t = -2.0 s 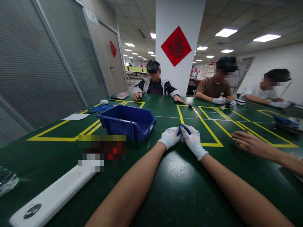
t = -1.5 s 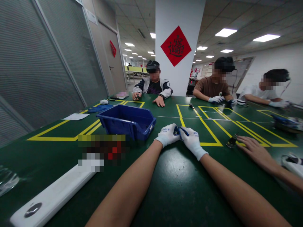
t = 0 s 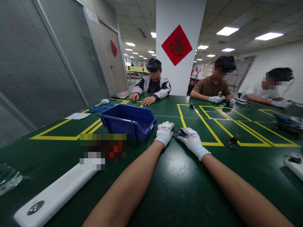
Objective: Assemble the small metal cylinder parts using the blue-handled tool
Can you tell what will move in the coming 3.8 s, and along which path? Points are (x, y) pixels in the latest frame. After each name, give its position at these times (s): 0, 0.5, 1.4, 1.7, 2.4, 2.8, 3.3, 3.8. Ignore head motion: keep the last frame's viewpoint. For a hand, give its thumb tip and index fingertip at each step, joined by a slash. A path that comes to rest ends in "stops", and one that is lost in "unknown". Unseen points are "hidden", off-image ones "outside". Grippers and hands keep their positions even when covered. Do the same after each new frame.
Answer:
dark metal cylinder part: (180, 132) (181, 131) (180, 132) (182, 130) (182, 131) (180, 130) (178, 121) (173, 114)
left hand: (172, 131)/(174, 126) (173, 130)/(173, 127) (173, 131)/(176, 127) (174, 128)/(177, 125) (178, 136)/(179, 128) (180, 135)/(177, 127) (176, 126)/(174, 120) (174, 119)/(169, 114)
right hand: (178, 136)/(181, 129) (182, 133)/(183, 130) (181, 136)/(183, 129) (184, 133)/(186, 125) (181, 134)/(182, 129) (185, 129)/(184, 128) (176, 122)/(177, 119) (172, 114)/(174, 113)

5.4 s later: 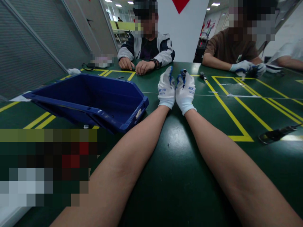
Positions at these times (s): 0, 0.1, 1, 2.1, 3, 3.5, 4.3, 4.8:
dark metal cylinder part: (183, 76) (182, 76) (179, 76) (177, 83) (175, 87) stops
dark metal cylinder part: (275, 136) (275, 136) (275, 136) (275, 136) (275, 136) (240, 133) (180, 128) (180, 129)
left hand: (173, 78)/(172, 68) (170, 78)/(168, 69) (176, 87)/(177, 85) (173, 83)/(170, 87) (175, 91)/(173, 98) (181, 117)/(176, 122) (140, 103)/(137, 91) (149, 104)/(144, 95)
right hand: (181, 79)/(182, 70) (180, 79)/(181, 70) (179, 76)/(179, 72) (175, 86)/(178, 85) (183, 95)/(190, 94) (295, 126)/outside (172, 136)/(176, 124) (171, 136)/(175, 123)

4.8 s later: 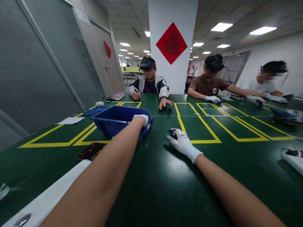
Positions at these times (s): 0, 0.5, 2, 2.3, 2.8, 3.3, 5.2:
left hand: (155, 120)/(152, 116) (159, 107)/(155, 103) (174, 130)/(171, 129) stops

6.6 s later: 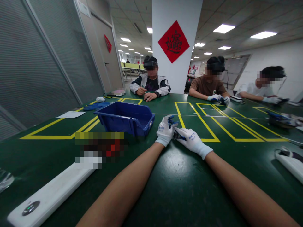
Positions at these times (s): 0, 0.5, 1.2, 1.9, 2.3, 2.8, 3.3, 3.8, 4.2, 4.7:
dark metal cylinder part: (176, 134) (176, 135) (176, 135) (178, 134) (181, 130) stops
left hand: (176, 123)/(173, 117) (176, 123)/(172, 118) (176, 123)/(176, 119) (178, 124)/(176, 120) (178, 124)/(176, 117) (178, 125)/(177, 118) (180, 125)/(177, 120) stops
right hand: (178, 139)/(175, 129) (178, 140)/(175, 130) (178, 140)/(175, 131) (178, 138)/(176, 130) (183, 134)/(180, 124) (183, 134)/(180, 125) (182, 135)/(179, 126) (182, 135)/(180, 128) stops

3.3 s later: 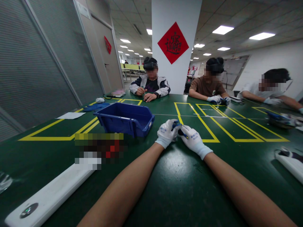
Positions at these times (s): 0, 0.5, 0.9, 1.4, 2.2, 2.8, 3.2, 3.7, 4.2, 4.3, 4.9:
dark metal cylinder part: (180, 131) (181, 132) (181, 133) (181, 133) (180, 132) (180, 132) (181, 134) (177, 140) stops
right hand: (182, 135)/(179, 127) (181, 135)/(179, 129) (181, 135)/(180, 130) (181, 136)/(179, 130) (181, 136)/(179, 129) (181, 136)/(179, 129) (181, 137)/(181, 133) (178, 143)/(176, 139) (178, 144)/(175, 137) (177, 144)/(175, 138) (177, 144)/(176, 140)

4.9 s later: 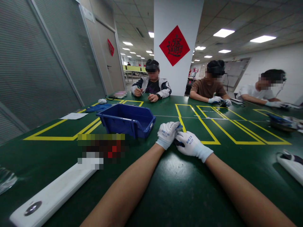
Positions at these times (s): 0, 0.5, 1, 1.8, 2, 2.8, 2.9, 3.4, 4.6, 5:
left hand: (180, 128)/(179, 124) (178, 127)/(178, 123) (175, 127)/(177, 122) (178, 124)/(176, 123) (177, 125)/(175, 124) (177, 123)/(176, 125) (177, 123)/(177, 126) (176, 122)/(177, 127) (180, 127)/(181, 127) (176, 125)/(177, 126)
right hand: (178, 146)/(177, 141) (178, 146)/(176, 140) (178, 146)/(177, 141) (177, 146)/(175, 140) (177, 146)/(175, 140) (179, 147)/(177, 142) (179, 147)/(177, 141) (178, 147)/(176, 142) (177, 142)/(175, 135) (177, 140)/(175, 133)

